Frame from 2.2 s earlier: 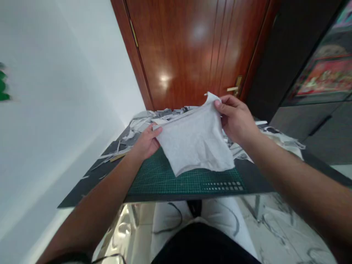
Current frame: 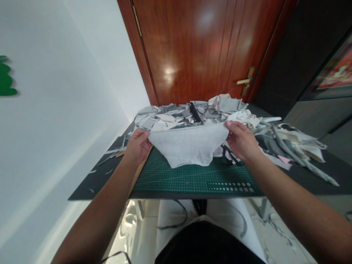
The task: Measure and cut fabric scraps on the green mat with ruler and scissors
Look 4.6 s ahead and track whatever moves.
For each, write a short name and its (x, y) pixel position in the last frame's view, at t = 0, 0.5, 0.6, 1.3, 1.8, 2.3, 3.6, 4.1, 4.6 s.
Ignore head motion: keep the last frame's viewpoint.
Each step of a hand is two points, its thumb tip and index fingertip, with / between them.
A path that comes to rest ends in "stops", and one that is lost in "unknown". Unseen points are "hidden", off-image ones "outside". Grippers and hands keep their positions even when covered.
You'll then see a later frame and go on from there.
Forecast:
light grey fabric piece: (188, 145) (188, 148) (189, 148) (190, 151) (184, 144) (192, 150) (185, 162) (190, 162) (197, 153)
left hand: (150, 132)/(145, 135) (162, 129)/(156, 129) (173, 129)/(168, 128) (189, 142)/(189, 130) (181, 134)/(181, 134) (189, 161)/(189, 150) (180, 156)/(186, 146) (191, 153)/(190, 139) (185, 150)/(188, 141)
right hand: (225, 123)/(228, 126) (210, 122)/(213, 124) (198, 124)/(199, 126) (191, 137)/(190, 135) (209, 137)/(209, 128) (197, 130)/(198, 134) (187, 159)/(184, 145) (183, 141)/(182, 142) (192, 137)/(192, 138)

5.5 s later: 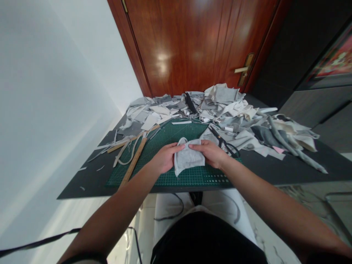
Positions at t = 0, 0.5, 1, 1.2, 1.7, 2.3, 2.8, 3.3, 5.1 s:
light grey fabric piece: (188, 156) (190, 130) (195, 141) (191, 144) (204, 97) (215, 98) (215, 99) (214, 98) (218, 89)
wide grey fabric piece: hidden hidden hidden hidden hidden (137, 100) (137, 100) (140, 99) (171, 107)
left hand: (187, 147)/(186, 145) (173, 131)/(171, 132) (177, 132)/(178, 132) (185, 138)/(178, 134) (147, 114)/(147, 113) (139, 117)/(138, 112) (142, 125)/(142, 121) (141, 107)/(138, 101) unknown
right hand: (187, 147)/(187, 148) (205, 130)/(203, 129) (204, 127)/(204, 130) (194, 138)/(199, 129) (209, 90)/(208, 86) (220, 89)/(226, 85) (208, 104)/(214, 95) (208, 104)/(213, 95) (170, 102)/(170, 102)

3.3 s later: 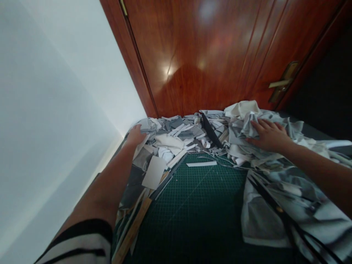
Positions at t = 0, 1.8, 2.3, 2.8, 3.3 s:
light grey fabric piece: (256, 128) (286, 128) stops
wide grey fabric piece: (144, 126) (224, 204) (179, 205) (92, 263) outside
folded grey fabric scrap: hidden (223, 220) (227, 186) (230, 163) hidden
right hand: (246, 136)/(252, 121) (213, 177)/(205, 166) unknown

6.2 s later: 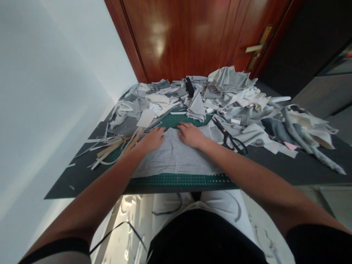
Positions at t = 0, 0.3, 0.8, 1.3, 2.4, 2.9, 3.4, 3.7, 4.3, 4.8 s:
wide grey fabric piece: (176, 156) (175, 157) (168, 126) (173, 159) (174, 156) (173, 153) (175, 153) (175, 154) (173, 154) (171, 155)
wooden ruler: (132, 144) (132, 144) (132, 144) (132, 144) (132, 144) (132, 144) (132, 144) (132, 144) (121, 154) (108, 165)
left hand: (164, 137)/(166, 130) (156, 142)/(153, 139) (124, 131)/(123, 128) (153, 169)/(154, 171) (162, 142)/(162, 137) (160, 141)/(162, 135) (163, 143)/(167, 138) (166, 140)/(168, 132) (142, 135)/(143, 130) (125, 135)/(125, 135)
right hand: (180, 134)/(178, 127) (182, 134)/(182, 132) (200, 112)/(198, 109) (195, 167)/(195, 167) (185, 133)/(184, 129) (187, 125)/(188, 127) (169, 179)/(165, 163) (168, 199)/(163, 178) (171, 173)/(166, 162) (174, 145)/(174, 134)

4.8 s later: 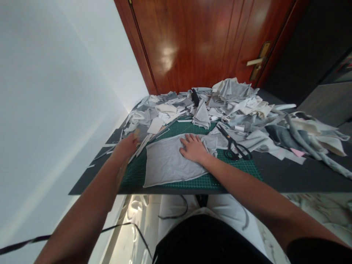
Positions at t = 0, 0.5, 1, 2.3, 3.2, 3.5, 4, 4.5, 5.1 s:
wide grey fabric piece: (176, 159) (176, 159) (176, 159) (176, 159) (182, 158) (184, 156) (184, 155) (184, 154) (185, 151)
wooden ruler: (124, 165) (188, 178) (186, 179) (179, 177) (177, 173) (194, 166) (192, 168) (188, 168) (190, 159)
black scissors: (233, 144) (233, 144) (233, 144) (245, 134) stops
left hand: (139, 139)/(138, 140) (181, 141)/(181, 132) (184, 145)/(187, 139) (184, 148)/(187, 141) (189, 139)/(188, 132) (190, 133)/(188, 128) (193, 134)/(194, 132) (192, 138)/(196, 132) (194, 137)/(195, 132)
right hand: (181, 149)/(181, 139) (190, 147)/(186, 140) (196, 167)/(193, 155) (213, 132)/(213, 127) (195, 135)/(194, 136) (197, 135)/(196, 135) (194, 128)/(197, 130) (199, 126)/(201, 125) (196, 155)/(194, 150)

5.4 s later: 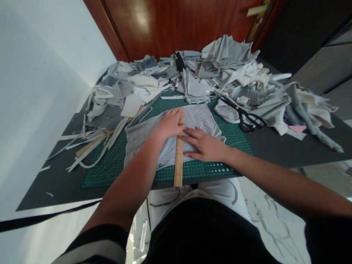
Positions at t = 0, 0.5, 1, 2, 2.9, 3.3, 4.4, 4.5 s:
wooden ruler: (179, 148) (179, 143) (181, 141) (191, 141) stops
pink tailor's chalk: (298, 128) (298, 128) (298, 128) (298, 128) (298, 128) (298, 128) (282, 119) (246, 119)
left hand: (183, 125)/(184, 117) (179, 120)/(182, 111) (181, 137)/(185, 117) (188, 138)/(189, 119) (193, 140)/(189, 119) stops
right hand: (186, 157)/(180, 138) (187, 158)/(180, 139) (190, 160)/(184, 139) (197, 160)/(194, 140) (239, 144)/(237, 127) (298, 132)/(297, 125) (284, 121)/(280, 114) (249, 120)/(246, 117)

